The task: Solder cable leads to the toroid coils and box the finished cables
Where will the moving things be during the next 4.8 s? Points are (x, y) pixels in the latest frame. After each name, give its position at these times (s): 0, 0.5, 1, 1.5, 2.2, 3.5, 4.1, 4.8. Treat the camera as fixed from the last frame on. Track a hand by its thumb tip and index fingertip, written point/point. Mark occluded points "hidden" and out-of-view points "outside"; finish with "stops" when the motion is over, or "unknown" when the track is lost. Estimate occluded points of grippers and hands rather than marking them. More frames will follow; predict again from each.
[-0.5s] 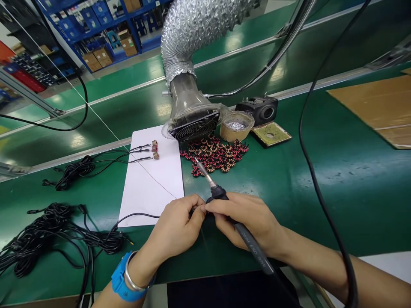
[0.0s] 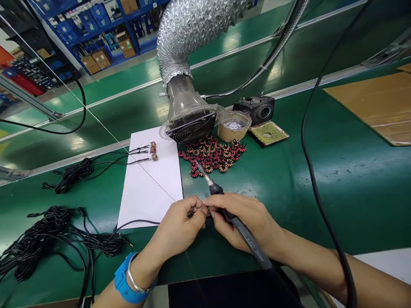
soldering iron: (235, 221) (267, 230) (324, 250) (315, 250) (318, 268) (256, 213) (235, 209) (236, 215)
right hand: (218, 212)/(206, 207) (242, 212)/(227, 208) (278, 237)/(264, 224) (273, 239)/(258, 230) (272, 250)/(256, 241) (231, 201)/(220, 199) (222, 208)/(209, 203) (221, 208)/(208, 206)

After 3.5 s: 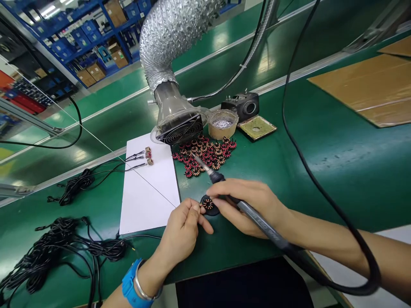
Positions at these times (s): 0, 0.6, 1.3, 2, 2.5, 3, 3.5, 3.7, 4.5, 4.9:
soldering iron: (243, 207) (226, 205) (226, 211) (227, 212) (229, 223) (295, 212) (295, 208) (295, 211) (297, 220) (300, 219)
bundled black cable: (110, 249) (111, 246) (111, 244) (110, 246) (110, 247) (112, 245) (116, 242) stops
thin solder wire: (148, 182) (149, 183) (150, 181) (150, 173) (149, 177) stops
left hand: (199, 203)/(203, 214) (199, 204)/(203, 218) (204, 208)/(207, 221) (203, 207)/(202, 218) (210, 206)/(207, 215) (210, 197)/(206, 209) (210, 198)/(207, 209) stops
right hand: (220, 198)/(209, 197) (214, 205)/(201, 202) (213, 206)/(199, 205) (214, 208)/(199, 206) (216, 212)/(204, 215) (257, 206)/(241, 192) (258, 206)/(249, 201) (259, 210)/(248, 202) (262, 218)/(250, 208) (261, 214)/(249, 204)

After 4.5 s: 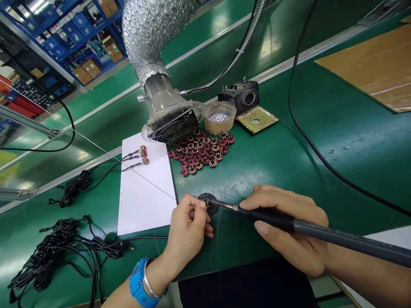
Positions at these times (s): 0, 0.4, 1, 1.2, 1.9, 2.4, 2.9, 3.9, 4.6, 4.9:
soldering iron: (295, 225) (298, 224) (296, 191) (276, 130) (220, 207) (227, 190) (214, 185) (220, 196) (222, 192) (222, 193)
bundled black cable: (109, 247) (107, 249) (103, 255) (101, 255) (103, 251) (99, 254) (93, 261) (99, 253) stops
red and copper toroid coil: (205, 204) (205, 204) (205, 204) (204, 204) (201, 205) (216, 205) (202, 198) hidden (214, 202) (214, 203)
thin solder wire: (146, 179) (145, 179) (143, 180) (143, 182) (144, 182) (140, 173) (146, 168) stops
left hand: (205, 200)/(203, 211) (204, 200)/(202, 213) (199, 202)/(199, 218) (203, 210)/(198, 219) (204, 216)/(202, 202) (203, 216)/(200, 205) (188, 210)/(190, 204) (191, 212)/(196, 210) (194, 212)/(198, 209) (196, 212)/(200, 210)
right hand: (258, 221)/(245, 212) (257, 217)/(244, 207) (256, 181)/(244, 169) (254, 131)/(241, 116) (211, 206)/(205, 209) (217, 208)/(204, 188) (197, 197)/(194, 188) (206, 214)/(195, 201) (208, 210)/(195, 193) (207, 211)/(193, 193)

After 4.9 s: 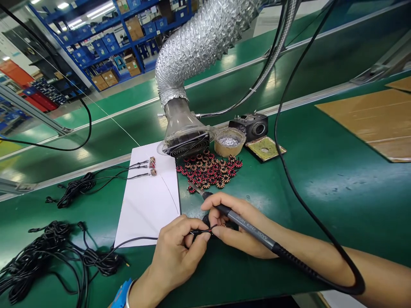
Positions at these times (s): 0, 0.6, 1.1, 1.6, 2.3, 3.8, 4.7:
soldering iron: (232, 216) (230, 219) (233, 214) (234, 220) (235, 216) (239, 223) hidden
bundled black cable: (103, 260) (102, 260) (102, 260) (104, 260) (104, 260) (103, 262) (126, 256)
left hand: (204, 232)/(208, 230) (201, 230)/(205, 228) (202, 230)/(203, 229) (200, 228)/(201, 231) (203, 232)/(206, 228) (204, 234)/(205, 230) (107, 280)/(110, 258)
right hand: (216, 232)/(203, 212) (217, 239)/(203, 219) (210, 238)/(206, 208) (214, 230)/(205, 213) (217, 227)/(206, 211) (218, 228)/(209, 220) unknown

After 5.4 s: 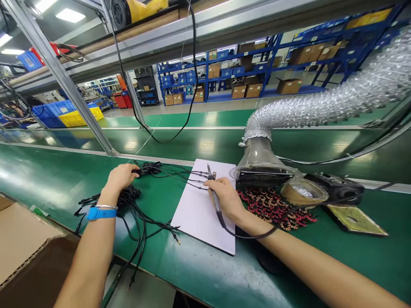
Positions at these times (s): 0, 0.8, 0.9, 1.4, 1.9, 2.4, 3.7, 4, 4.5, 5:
soldering iron: (214, 192) (215, 196) (217, 199) (368, 263) (314, 232) (310, 229) (305, 258) (304, 261) (324, 264) (316, 272)
bundled black cable: hidden hidden hidden (124, 198) (161, 208) (180, 227) stops
thin solder wire: hidden hidden hidden hidden hidden (223, 168) (232, 182) (233, 184) (243, 185) (240, 186)
left hand: (137, 173)/(139, 169) (135, 196)/(141, 198) (131, 196)/(136, 196) (134, 178)/(135, 174) (161, 212)/(157, 206) (222, 240)/(235, 245) (260, 256)/(264, 245) (260, 255)/(265, 247) (273, 258)/(264, 263) (264, 244)/(266, 254)
right hand: (213, 188)/(205, 186) (209, 193)/(203, 189) (210, 196)/(204, 192) (331, 239)/(324, 229) (287, 226)/(300, 224) (292, 225)/(297, 222) (283, 256)/(285, 249) (282, 255)/(288, 256) (301, 261)/(305, 256) (300, 266)/(294, 267)

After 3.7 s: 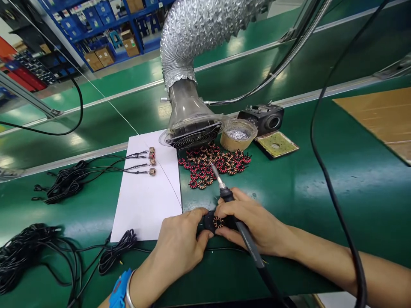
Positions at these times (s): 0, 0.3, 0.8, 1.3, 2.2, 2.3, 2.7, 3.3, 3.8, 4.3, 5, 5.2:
soldering iron: (238, 221) (237, 225) (251, 226) (247, 234) (244, 231) (243, 231) (250, 220) (245, 215) (254, 209) (269, 232) (248, 223) (232, 224)
thin solder wire: (161, 166) (161, 167) (165, 169) (163, 170) (168, 165) (169, 165) (166, 173) (168, 173) (173, 171) (177, 168) (157, 182) (151, 184)
left hand: (206, 231)/(208, 215) (205, 231)/(210, 216) (213, 235)/(206, 244) (204, 222)/(208, 231) (209, 234)/(217, 237) (209, 234)/(216, 235) (208, 230)/(205, 223) (207, 224)/(207, 223) (216, 235)/(216, 227) (210, 229)/(215, 227) (210, 238)/(210, 252) (199, 230)/(196, 244)
right hand: (222, 225)/(221, 220) (220, 225)/(224, 229) (235, 227)/(234, 228) (234, 233)/(229, 241) (228, 228)/(222, 230) (230, 232)/(223, 233) (235, 221)/(229, 216) (233, 220)/(227, 213) (240, 217)/(236, 205) (258, 241)/(248, 226) (230, 237)/(218, 221) (216, 232)/(205, 220)

